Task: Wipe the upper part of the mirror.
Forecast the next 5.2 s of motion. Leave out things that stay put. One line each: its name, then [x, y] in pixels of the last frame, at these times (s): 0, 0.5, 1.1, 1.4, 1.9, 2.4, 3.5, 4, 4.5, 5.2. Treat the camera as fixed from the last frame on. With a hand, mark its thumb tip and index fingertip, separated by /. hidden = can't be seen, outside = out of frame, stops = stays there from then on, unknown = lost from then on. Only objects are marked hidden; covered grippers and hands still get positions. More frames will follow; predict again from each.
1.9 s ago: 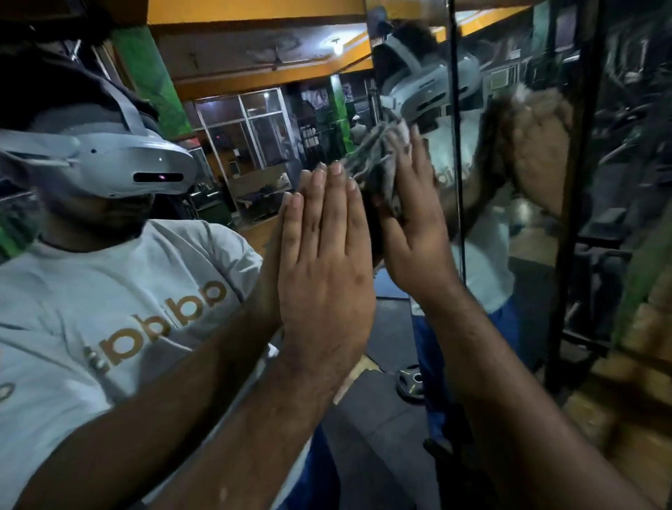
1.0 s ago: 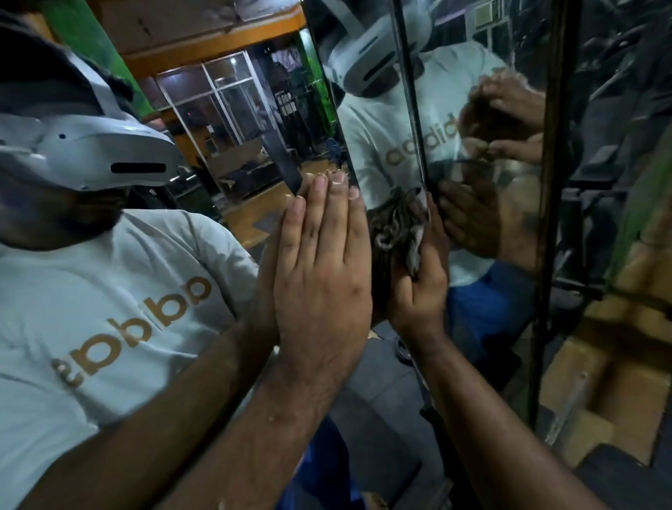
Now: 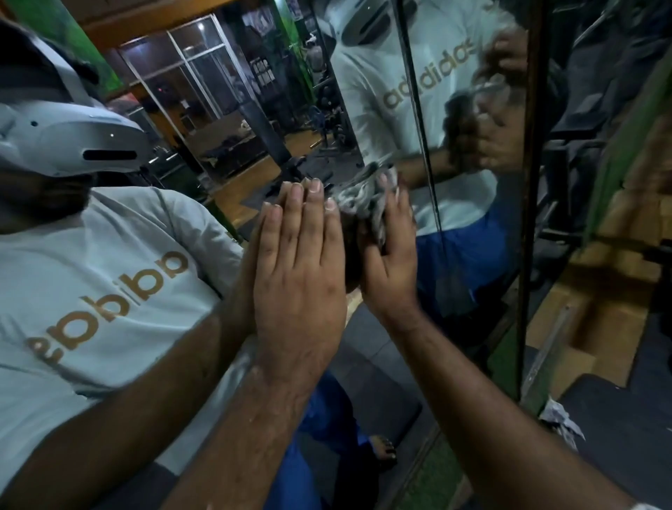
crumpled grey cleaning cloth: [371, 202] [348, 245] [323, 268] [283, 299] [247, 329] [128, 374] outside outside outside outside
left hand: [330, 248]/[319, 190] [296, 295]/[283, 236] [186, 365]/[154, 311] [162, 395]/[99, 344] [88, 469]/outside [41, 504]/outside outside outside outside unknown
right hand: [365, 228]/[379, 181] [339, 279]/[363, 223] [302, 276]/[352, 242] [264, 325]/[306, 274] [217, 351]/[279, 296] [137, 435]/[144, 343] outside outside outside outside

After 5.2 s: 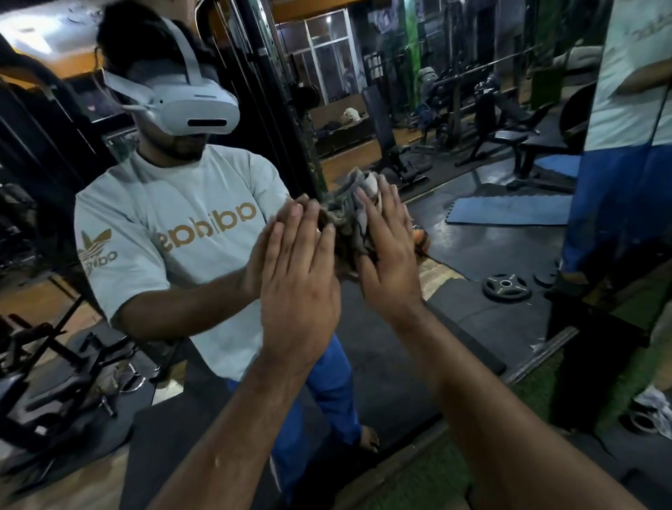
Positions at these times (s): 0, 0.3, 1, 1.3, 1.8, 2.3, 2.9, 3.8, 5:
crumpled grey cleaning cloth: [359, 208] [320, 192] [309, 242] [299, 269] [265, 250] [162, 271] [153, 315] [54, 339] outside
left hand: [320, 258]/[317, 214] [280, 269]/[274, 212] [222, 305]/[194, 248] [217, 314]/[179, 258] [194, 318]/[174, 261] [114, 336]/[69, 278] [40, 375]/outside outside outside
right hand: [363, 250]/[363, 187] [316, 228]/[336, 161] [294, 261]/[334, 222] [295, 290]/[322, 249] [248, 271]/[289, 225] [159, 303]/[180, 243] [129, 330]/[180, 286] [57, 370]/[69, 316] outside

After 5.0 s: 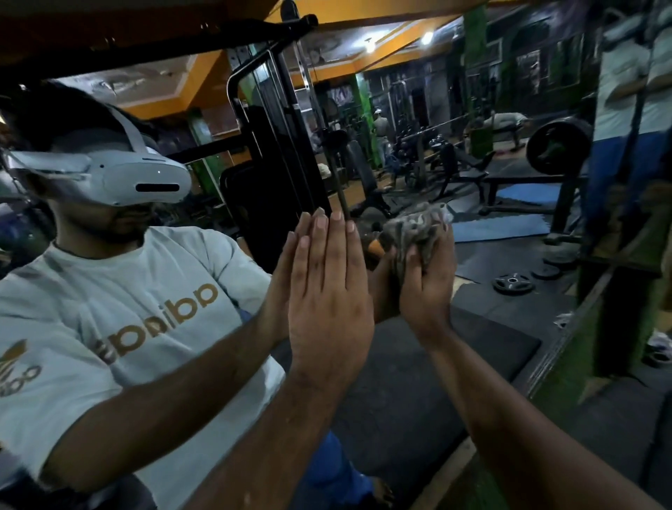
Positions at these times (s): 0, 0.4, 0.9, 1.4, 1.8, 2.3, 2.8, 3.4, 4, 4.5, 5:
crumpled grey cleaning cloth: [418, 233] [400, 270] [388, 269] [327, 254] [277, 278] [212, 304] [237, 343] [155, 370] [100, 383] outside outside
left hand: [353, 273]/[338, 220] [347, 288]/[326, 235] [314, 322]/[280, 262] [298, 334]/[281, 265] [230, 352]/[192, 280] [99, 403]/[45, 328] [71, 442]/outside [47, 452]/outside outside outside outside
right hand: [414, 240]/[435, 209] [398, 282]/[421, 253] [377, 279]/[407, 251] [329, 279]/[347, 230] [282, 303]/[299, 245] [215, 328]/[242, 268] [221, 360]/[269, 312] [157, 400]/[173, 337] [71, 411]/[139, 340] outside outside

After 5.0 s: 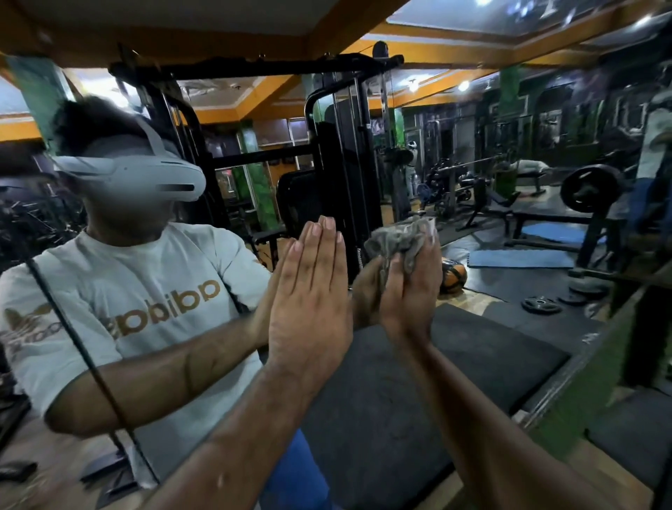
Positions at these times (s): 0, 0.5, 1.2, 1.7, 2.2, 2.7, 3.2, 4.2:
crumpled grey cleaning cloth: [402, 242] [372, 224] [362, 277] [246, 326] [240, 314] [18, 376] outside outside
left hand: [342, 284]/[328, 227] [336, 296]/[330, 229] [297, 316]/[294, 268] [162, 374]/[132, 312] [25, 434]/outside outside outside outside
right hand: [400, 253]/[426, 227] [370, 241]/[393, 208] [343, 286]/[377, 255] [238, 348]/[266, 297] [224, 326]/[273, 287] [25, 413]/[12, 343] outside outside

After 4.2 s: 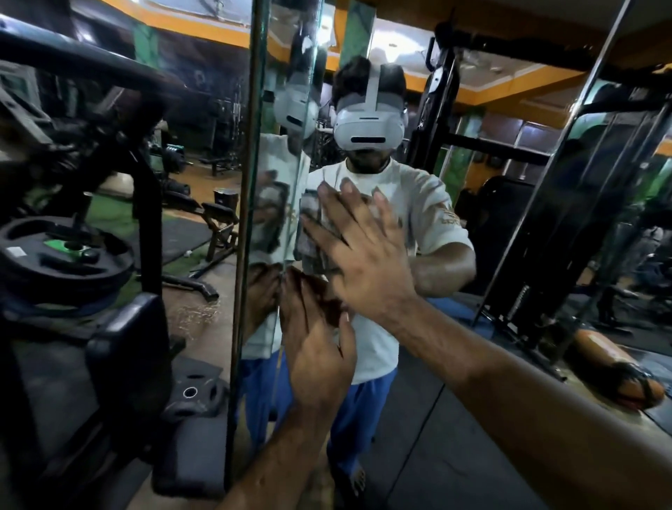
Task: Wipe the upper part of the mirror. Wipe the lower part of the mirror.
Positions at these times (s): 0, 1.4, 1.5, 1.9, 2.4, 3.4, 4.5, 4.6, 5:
crumpled grey cleaning cloth: [331, 231] [348, 273] [332, 281] [310, 302] [322, 307] [320, 305] [436, 308] [443, 313] [507, 314]
left hand: [342, 311]/[298, 279] [329, 340]/[301, 293] [329, 349]/[297, 305] [320, 373]/[293, 338] [314, 369]/[286, 339] [316, 360]/[287, 321] [384, 317]/[399, 278] [392, 313]/[410, 275] [425, 305]/[445, 273]
right hand: [329, 249]/[313, 206] [349, 293]/[333, 251] [339, 296]/[318, 259] [310, 318]/[287, 289] [328, 314]/[306, 286] [324, 316]/[308, 285] [439, 319]/[444, 287] [439, 327]/[449, 295] [492, 325]/[533, 305]

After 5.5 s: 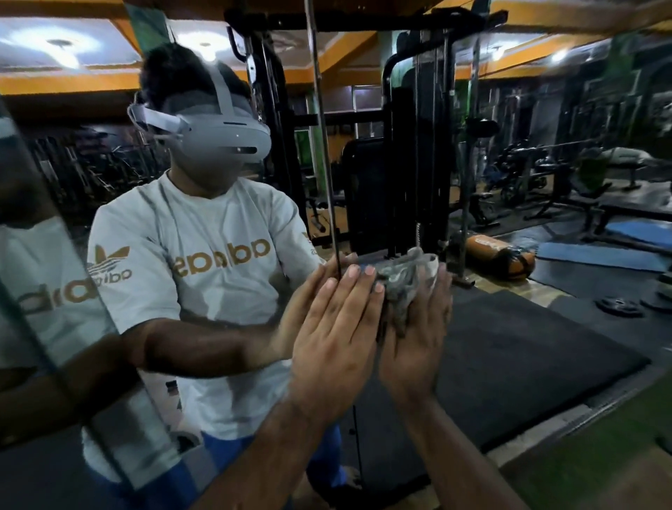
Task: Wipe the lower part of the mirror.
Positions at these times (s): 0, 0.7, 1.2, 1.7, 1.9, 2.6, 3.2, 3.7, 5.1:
crumpled grey cleaning cloth: [406, 282] [476, 258] [509, 257] [538, 247] [539, 246] [586, 218] [620, 192] [641, 213] outside
left hand: [362, 312]/[369, 278] [428, 281]/[441, 243] [464, 269]/[477, 232] [499, 254]/[507, 217] [505, 254]/[510, 217] [557, 227]/[568, 188] [601, 203]/[610, 168] [626, 203]/[640, 166] outside
right hand: [393, 303]/[428, 266] [465, 272]/[502, 250] [501, 274]/[533, 241] [528, 258]/[555, 234] [532, 260]/[555, 237] [579, 230]/[612, 205] [611, 208]/[637, 181] [639, 219]/[663, 203] outside

